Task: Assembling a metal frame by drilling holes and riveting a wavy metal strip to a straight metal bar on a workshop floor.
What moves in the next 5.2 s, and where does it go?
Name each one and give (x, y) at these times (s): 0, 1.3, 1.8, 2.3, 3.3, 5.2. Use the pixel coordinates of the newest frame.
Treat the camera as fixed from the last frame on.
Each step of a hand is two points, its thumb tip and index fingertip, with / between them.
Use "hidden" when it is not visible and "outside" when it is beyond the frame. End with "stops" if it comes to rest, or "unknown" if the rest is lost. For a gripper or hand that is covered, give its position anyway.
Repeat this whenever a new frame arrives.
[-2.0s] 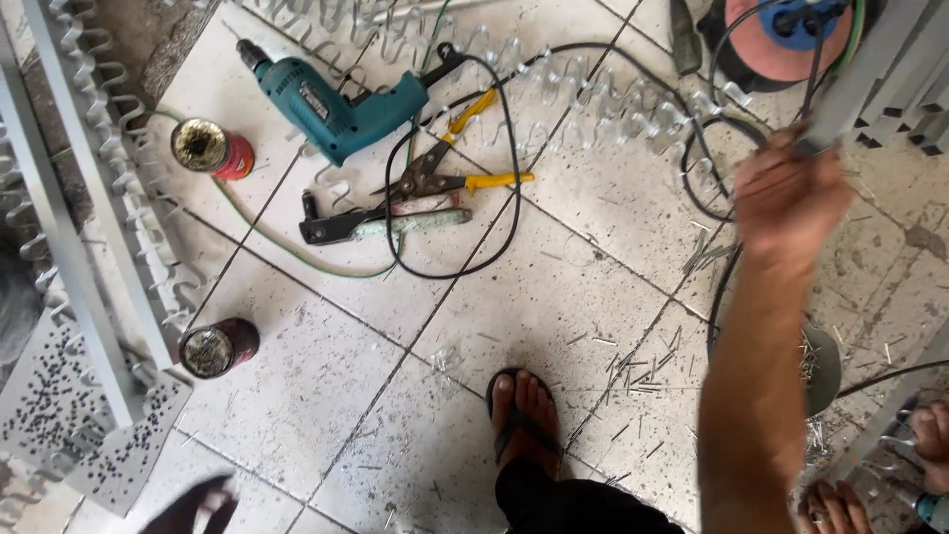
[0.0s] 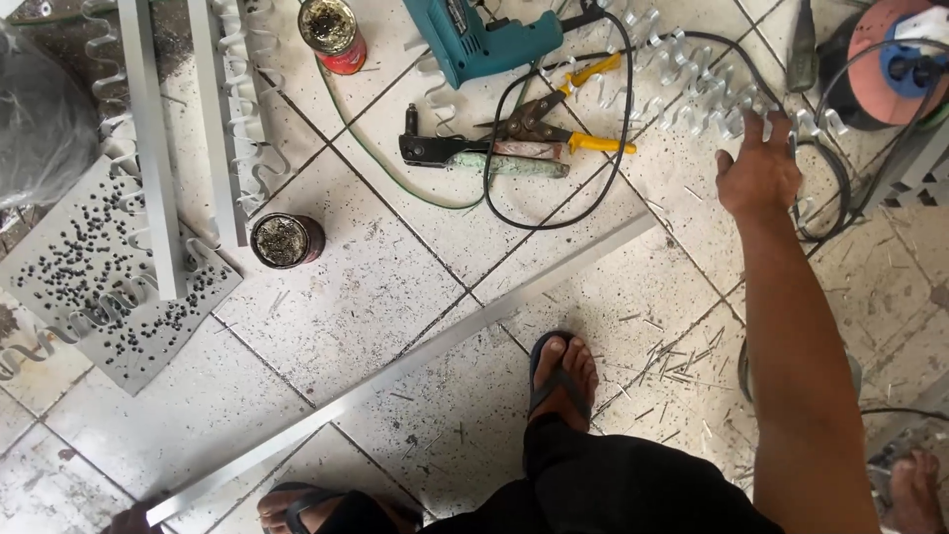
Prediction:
straight aluminium bar: (408, 365) (337, 428) stops
wavy metal strip: hidden hidden hidden (495, 64) (383, 326) (360, 374)
left hand: (165, 518)/(150, 497) (275, 397)/(272, 364) (202, 490)/(188, 445) (170, 414)/(88, 324) (276, 405)/(262, 409) (464, 312)/(444, 357)

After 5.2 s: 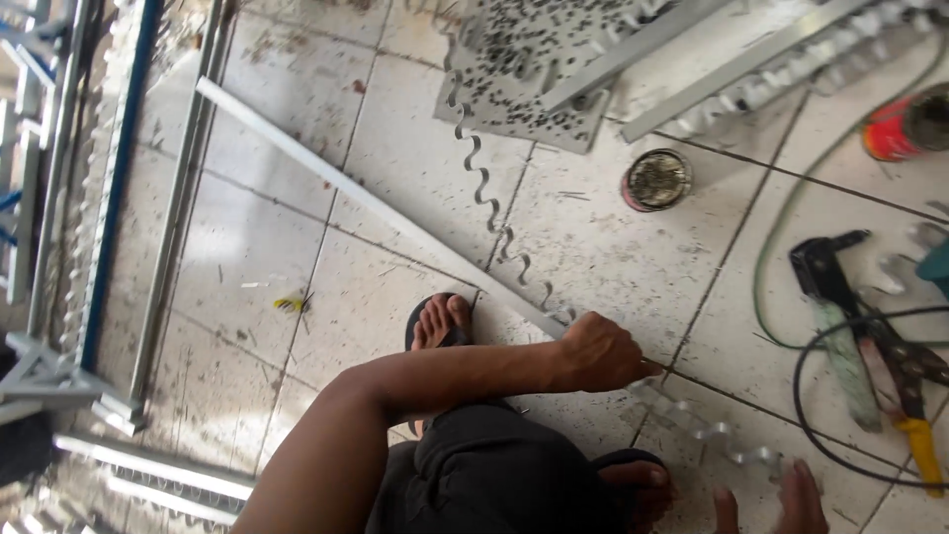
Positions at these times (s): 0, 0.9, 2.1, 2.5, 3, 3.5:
wavy metal strip: (546, 294) (517, 292) (502, 300) (545, 234) (605, 277) (567, 294)
left hand: (661, 373)/(606, 371) (583, 341)/(574, 314) (591, 358)/(595, 342) (617, 401)/(650, 373) (735, 481)/(747, 462) (715, 459)/(716, 452)
right hand: (721, 483)/(792, 466) (727, 433)/(797, 410) (719, 450)/(738, 451) (726, 483)/(741, 467) (763, 511)/(799, 498) (755, 494)/(775, 478)

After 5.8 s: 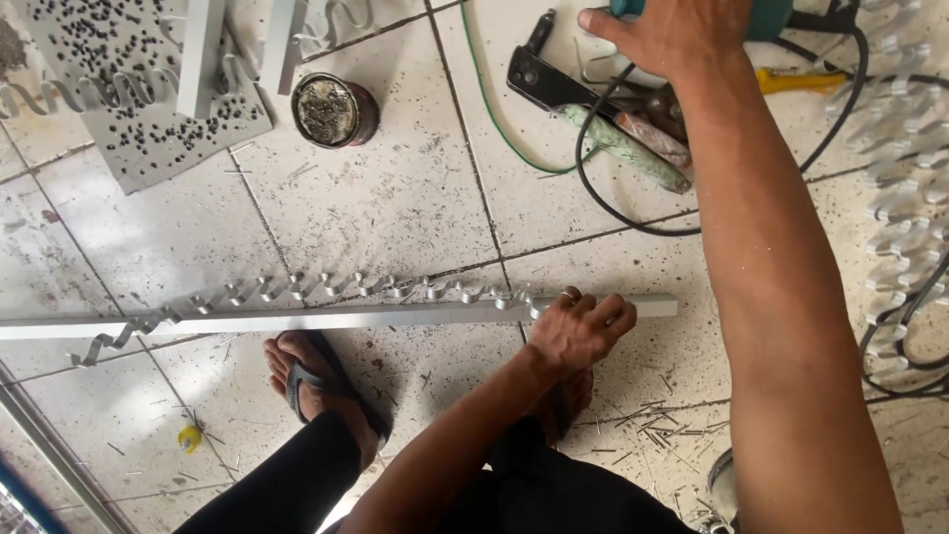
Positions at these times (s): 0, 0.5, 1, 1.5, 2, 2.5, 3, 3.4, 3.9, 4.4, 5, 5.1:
wavy metal strip: (326, 285) (333, 284) (355, 287) (355, 285) (352, 289) (354, 288) (354, 287) (350, 286) (353, 285) (329, 281) (319, 209) (323, 188)
teal electric drill: hidden (861, 118) (831, 450) (768, 439) (759, 429) (763, 409) (748, 423) (732, 430) (736, 442) (835, 310) (784, 306) (780, 305)
left hand: (603, 326)/(627, 312) (630, 321)/(629, 319) (622, 320)/(633, 309) (616, 317)/(631, 312) (611, 317)/(631, 314) (612, 313)/(631, 315) (621, 314)/(633, 315) (614, 316)/(634, 316) (620, 313)/(634, 319) (618, 307)/(631, 291) (568, 276)/(595, 245) (574, 283)/(601, 247)

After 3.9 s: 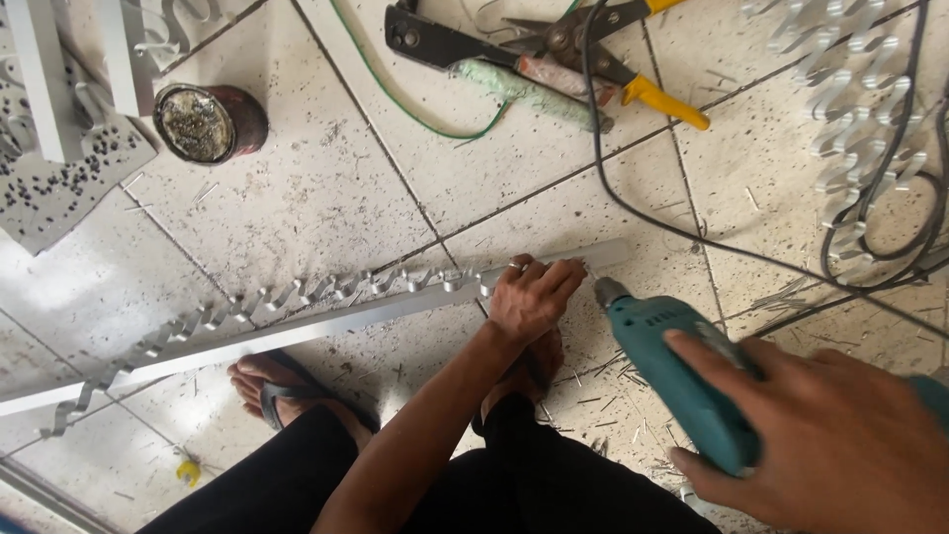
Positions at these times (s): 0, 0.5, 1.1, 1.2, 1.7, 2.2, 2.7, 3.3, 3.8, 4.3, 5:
wavy metal strip: (300, 291) (273, 292) (245, 220) (242, 198) (269, 188) stops
teal electric drill: (682, 378) (771, 216) (730, 219) stops
black hand rivet gun with wrapped handles: (497, 71) (497, 71) (497, 71) (497, 71) (470, 70) outside (461, 228) (501, 250) (509, 239) (546, 288) (541, 273)
small blind rivet: hidden hidden hidden hidden hidden hidden hidden hidden hidden (757, 374) (756, 440)
left hand: (565, 264)/(579, 267) (561, 258)/(569, 239) (507, 237)/(526, 198) (514, 242)/(532, 199) (473, 251)/(463, 220) (329, 225)/(320, 196) (468, 265)/(452, 253) (566, 315)/(557, 236) (561, 300)/(557, 230) (589, 346)/(595, 286) (570, 327)/(585, 277)
right hand: (669, 467)/(668, 325) (700, 263)/(801, 226) (656, 269)/(760, 233) (656, 272)/(756, 227) (426, 92)/(438, 16) outside (801, 288)/(841, 249) (735, 408)/(743, 404) (776, 424)/(759, 424) (766, 386)/(760, 390) (776, 463)/(744, 446)

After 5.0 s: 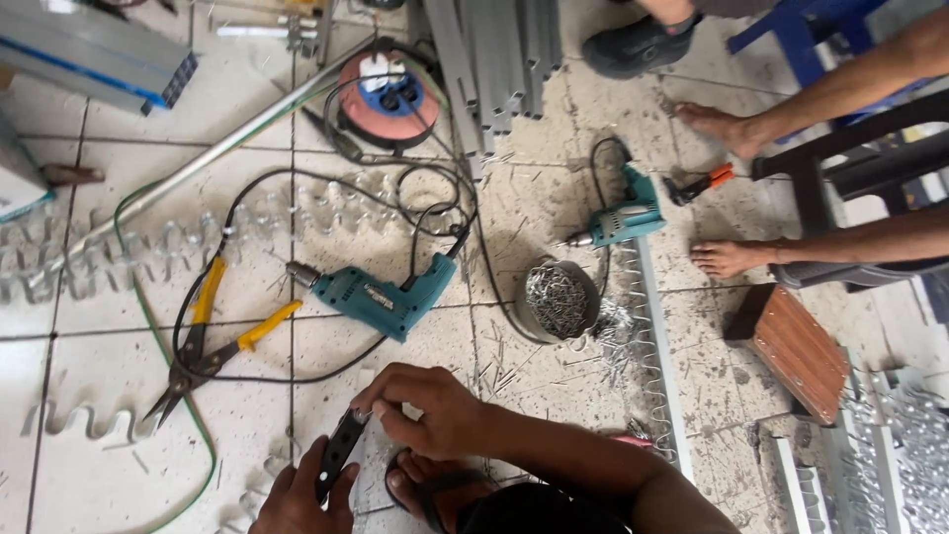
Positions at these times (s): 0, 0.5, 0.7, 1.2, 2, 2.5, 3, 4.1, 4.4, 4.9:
wavy metal strip: (255, 494) (255, 494) (255, 494) (255, 494) outside outside outside outside outside outside
black hand rivet gun with wrapped handles: (335, 457) (346, 425) (386, 427) (313, 459) (456, 352) (416, 380) (420, 392) (451, 371) stops
small blind rivet: (357, 411) hidden hidden hidden (364, 383) (304, 407) (315, 413) (367, 396) hidden hidden
left hand: (354, 462)/(321, 437) (372, 444)/(337, 430) (403, 456)/(374, 429) (318, 482)/(298, 466) (305, 438)/(279, 435) (292, 439)/(272, 430) (303, 437)/(287, 431) (358, 415)/(351, 420) stops
right hand: (378, 402)/(370, 414) (399, 486)/(395, 396) (383, 473)/(362, 436) (340, 513)/(321, 505) (440, 406)/(444, 378) (378, 426)/(390, 400) (392, 425)/(387, 391) (427, 409)/(439, 388) (422, 409)/(436, 387) (434, 402)/(442, 376)

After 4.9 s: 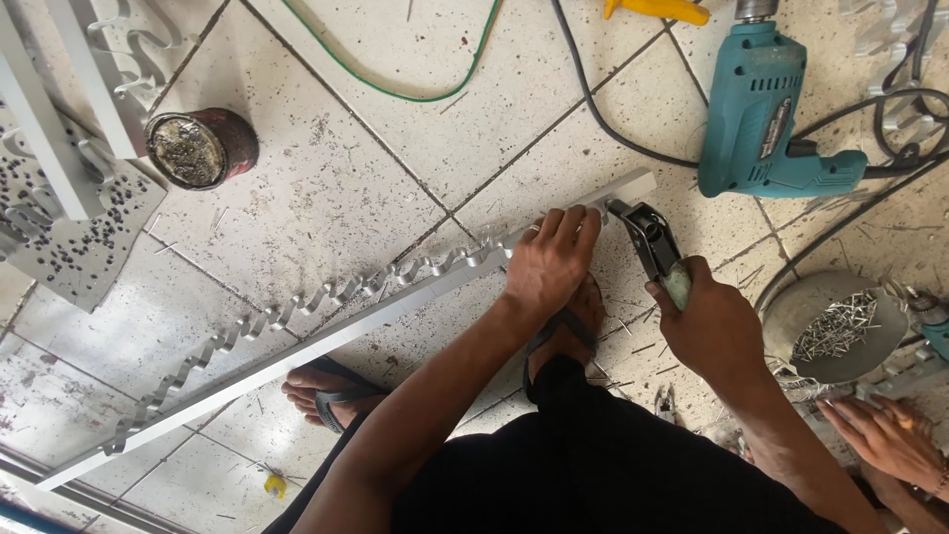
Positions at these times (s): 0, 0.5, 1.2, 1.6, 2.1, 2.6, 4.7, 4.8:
wavy metal strip: (308, 301) (290, 309) (292, 306) (288, 307) (290, 308) (286, 310) (300, 326) (300, 326)
black hand rivet gun with wrapped handles: (664, 264) (673, 265) (675, 274) (662, 271) (663, 270) (654, 257) (556, 93) (549, 103)
left hand: (595, 229)/(591, 225) (575, 227)/(585, 224) (574, 229)/(585, 222) (578, 224)/(580, 230) (576, 223)/(579, 232) (574, 222)/(575, 231) (286, 471)/(308, 456) (238, 516)/(248, 503)
right hand: (653, 292)/(678, 277) (661, 296)/(661, 281) (669, 305)/(712, 296) (637, 296)/(657, 289) (658, 304)/(704, 287) (624, 281)/(665, 277) (567, 125)/(590, 76) (561, 136)/(590, 86)

